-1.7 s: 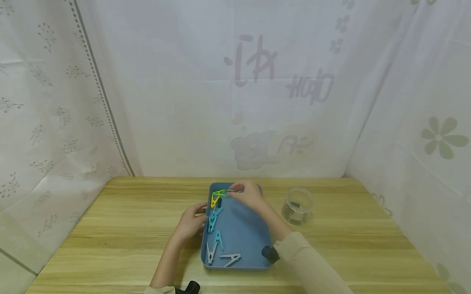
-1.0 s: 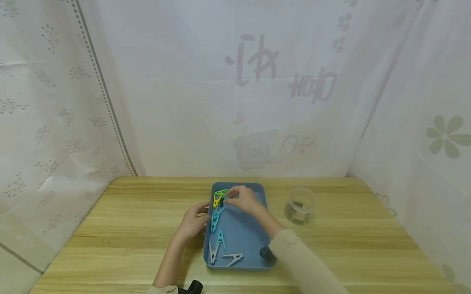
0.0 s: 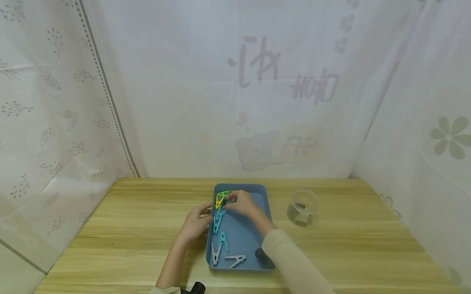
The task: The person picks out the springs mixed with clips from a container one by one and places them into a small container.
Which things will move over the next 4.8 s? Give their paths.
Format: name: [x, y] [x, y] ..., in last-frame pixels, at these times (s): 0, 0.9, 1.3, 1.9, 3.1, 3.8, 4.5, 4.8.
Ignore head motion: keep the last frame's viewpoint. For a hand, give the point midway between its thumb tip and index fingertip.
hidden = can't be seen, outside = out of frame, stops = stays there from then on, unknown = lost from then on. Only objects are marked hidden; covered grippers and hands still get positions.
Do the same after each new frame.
small dark metal spring: [224, 203] [227, 203] [230, 204] [230, 204] [224, 197] [227, 194] [229, 193] [231, 192]
right hand: [234, 205] [233, 207] [235, 208] [238, 207] [230, 201] [233, 197] [236, 196] [238, 195]

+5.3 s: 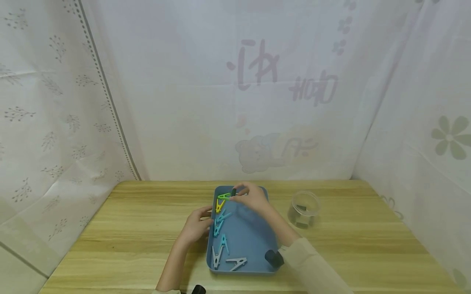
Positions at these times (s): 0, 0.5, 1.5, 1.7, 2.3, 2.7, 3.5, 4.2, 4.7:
small dark metal spring: [233, 193] [238, 191] [248, 190] [251, 189] [259, 191] [266, 190] [280, 191] [290, 191] [296, 191]
right hand: [241, 194] [245, 193] [255, 192] [258, 192] [266, 193] [273, 192] [287, 193] [297, 192] [303, 192]

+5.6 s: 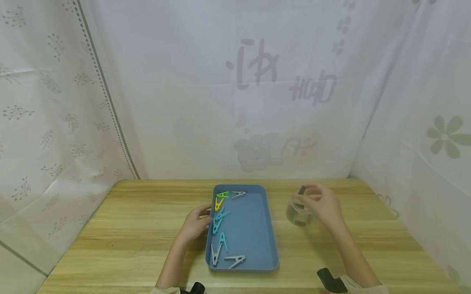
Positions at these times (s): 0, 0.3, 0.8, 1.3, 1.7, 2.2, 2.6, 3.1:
small dark metal spring: [302, 190] [305, 191] [309, 193] [311, 196] [310, 197] [310, 199] [308, 201] [306, 200]
right hand: [309, 191] [312, 191] [318, 194] [319, 196] [319, 199] [319, 200] [317, 202] [315, 202]

